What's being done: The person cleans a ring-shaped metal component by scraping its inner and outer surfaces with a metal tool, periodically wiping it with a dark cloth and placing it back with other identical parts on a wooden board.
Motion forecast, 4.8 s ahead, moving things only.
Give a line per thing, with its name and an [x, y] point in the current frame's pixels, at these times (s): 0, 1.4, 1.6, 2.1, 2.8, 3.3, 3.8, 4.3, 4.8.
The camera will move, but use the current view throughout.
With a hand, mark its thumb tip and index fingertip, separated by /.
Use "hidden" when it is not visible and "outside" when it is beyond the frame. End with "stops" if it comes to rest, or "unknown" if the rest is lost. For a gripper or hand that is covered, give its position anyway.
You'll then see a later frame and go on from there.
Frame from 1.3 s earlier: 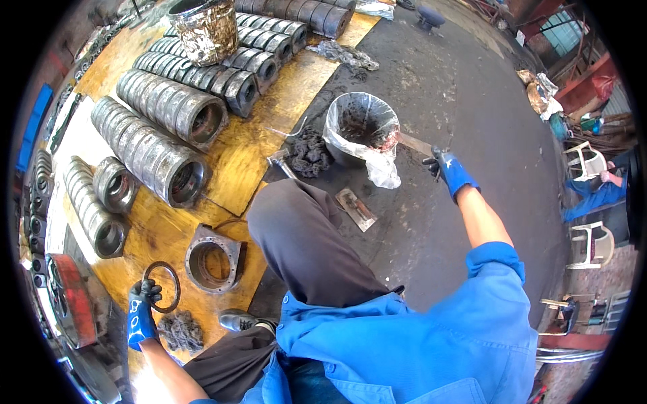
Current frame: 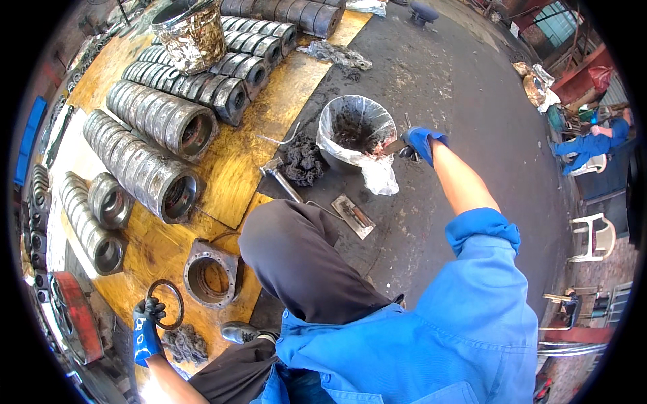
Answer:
flat metal scraper with crossbar: [395, 146] [372, 185] [367, 180] [373, 182] [377, 178] [352, 190] [373, 196] [327, 191] [355, 211]
right hand: [406, 139]/[404, 148] [384, 183]/[379, 183] [374, 184]/[369, 183] [369, 184]/[364, 183] [379, 190]/[374, 188] [358, 191]/[354, 188] [364, 177]/[359, 174] [334, 213]/[332, 206] [370, 237]/[364, 225]

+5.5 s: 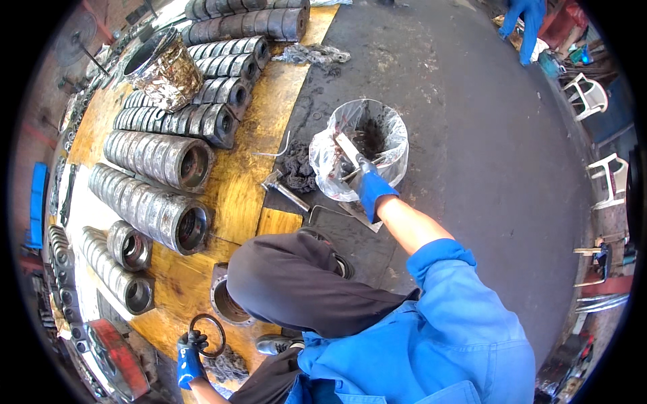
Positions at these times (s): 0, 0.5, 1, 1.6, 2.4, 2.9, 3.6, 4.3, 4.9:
dark metal ring: [207, 335] [209, 334] [210, 336] [208, 334] [207, 338] [207, 337] [202, 331] [196, 328] [177, 324]
flat metal scraper with crossbar: [350, 150] [330, 158] [327, 164] [345, 209] [358, 152] [375, 159] [424, 153] [409, 171] [405, 163]
left hand: [191, 333]/[195, 333] [194, 332]/[197, 332] [194, 333]/[197, 334] [193, 331]/[196, 332] [191, 337]/[195, 337] [190, 334]/[193, 335] [188, 328]/[192, 329] [181, 327]/[185, 328] [162, 333]/[166, 330]
right hand: [354, 151]/[343, 153] [331, 175]/[336, 171] [341, 190]/[335, 176] [359, 219]/[364, 215] [368, 156]/[361, 165] [380, 155]/[378, 167] [446, 149]/[439, 153] [431, 187]/[425, 182] [429, 171]/[415, 174]

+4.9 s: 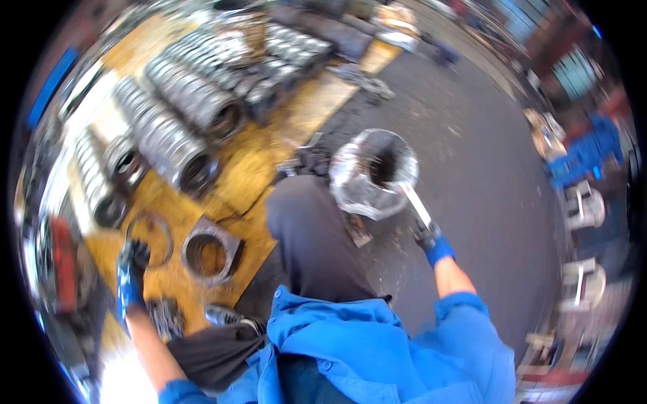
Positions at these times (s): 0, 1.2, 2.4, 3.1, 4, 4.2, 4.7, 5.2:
dark metal ring: [150, 239] [97, 204] [106, 180] [146, 220] [124, 199] [138, 191] [144, 183] [142, 192]
flat metal scraper with crossbar: [417, 205] [148, 189] [158, 213] [154, 198] [168, 185] [174, 173] [159, 184] [156, 194]
left hand: [130, 239]/[136, 239] [97, 229]/[95, 216] [99, 215]/[99, 197] [126, 234]/[133, 223] [109, 219]/[113, 208] [120, 217]/[125, 204] [123, 219]/[123, 206] [127, 193]/[124, 194]
right hand: [433, 220]/[420, 218] [190, 178]/[176, 205] [185, 227]/[174, 218] [204, 212]/[186, 199] [208, 178]/[195, 182] [213, 176]/[200, 174] [192, 188]/[182, 182] [196, 205]/[179, 189]

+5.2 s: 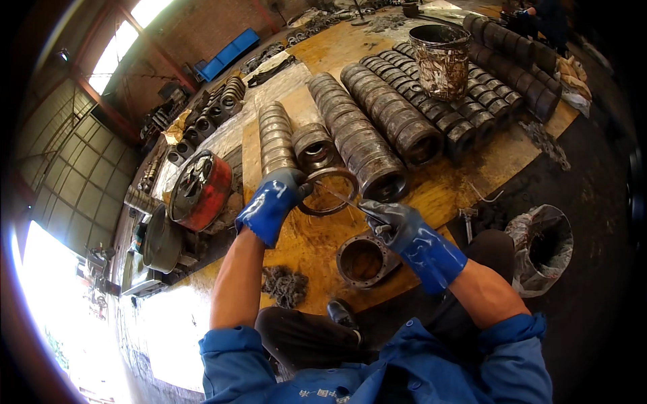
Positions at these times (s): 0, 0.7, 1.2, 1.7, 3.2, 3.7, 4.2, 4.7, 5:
dark metal ring: [327, 191] [325, 211] [325, 214] [307, 194] [313, 192] [297, 175] [312, 179] [327, 190] [326, 193]
flat metal scraper with crossbar: [344, 199] [342, 206] [345, 206] [362, 196] [360, 190] [344, 197] [351, 195] [361, 185] [337, 204]
left hand: [312, 187]/[306, 186] [304, 213]/[308, 212] [306, 215]/[309, 215] [289, 203]/[294, 202] [292, 210]/[301, 203] [285, 198]/[289, 192] [294, 203]/[298, 198] [305, 201]/[314, 197] [309, 209]/[312, 199]
right hand: [377, 222]/[367, 203] [388, 232]/[372, 217] [389, 228]/[373, 213] [388, 208]/[385, 204] [382, 203]/[380, 201] [379, 201]/[370, 204] [381, 189]/[371, 202] [388, 193]/[387, 193] [370, 223]/[361, 208]

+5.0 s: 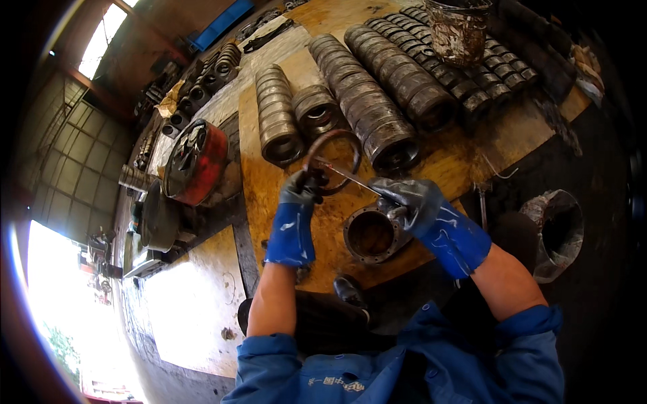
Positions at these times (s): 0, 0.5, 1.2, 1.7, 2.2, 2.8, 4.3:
dark metal ring: [333, 162] [269, 139] [315, 152] [326, 166] [313, 162] [323, 165] [408, 118]
flat metal scraper with crossbar: [350, 177] [355, 155] [367, 144] [367, 161] [364, 155] [372, 151] [426, 117]
left hand: [313, 180]/[316, 169] [261, 171]/[266, 161] [293, 174]/[302, 170] [299, 181]/[308, 179] [287, 179]/[298, 177] [295, 180]/[306, 179] [345, 180]/[344, 169]
right hand: [390, 200]/[379, 183] [412, 161]/[390, 167] [419, 152]/[400, 160] [418, 161]/[400, 166] [421, 158]/[397, 170] [425, 163]/[405, 172] [464, 120]/[444, 128]

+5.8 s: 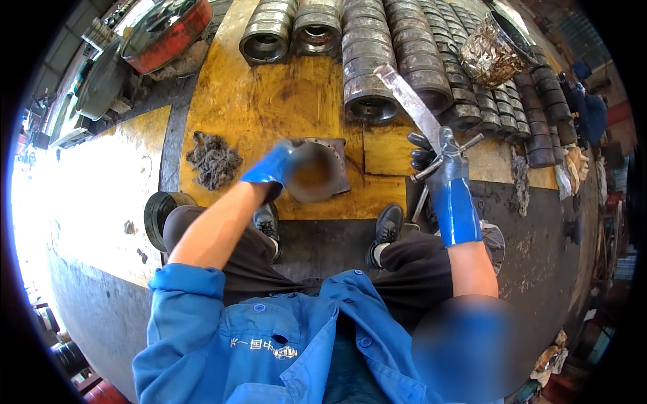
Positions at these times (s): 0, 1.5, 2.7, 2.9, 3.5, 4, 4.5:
flat metal scraper with crossbar: [412, 106] [383, 128] [502, 241] [460, 277] [446, 294] [483, 291] [350, 194]
left hand: [308, 146]/[309, 145] [312, 219]/[313, 218] [273, 109]/[279, 107] [271, 110]/[276, 109] [277, 116]/[281, 115] [294, 118]/[300, 118] [291, 106]/[294, 105]
right hand: [449, 126]/[425, 127] [413, 143]/[405, 146] [501, 269]/[494, 257] [449, 296]/[458, 288] [436, 318]/[440, 310] [480, 317]/[470, 305] [374, 218]/[368, 205]

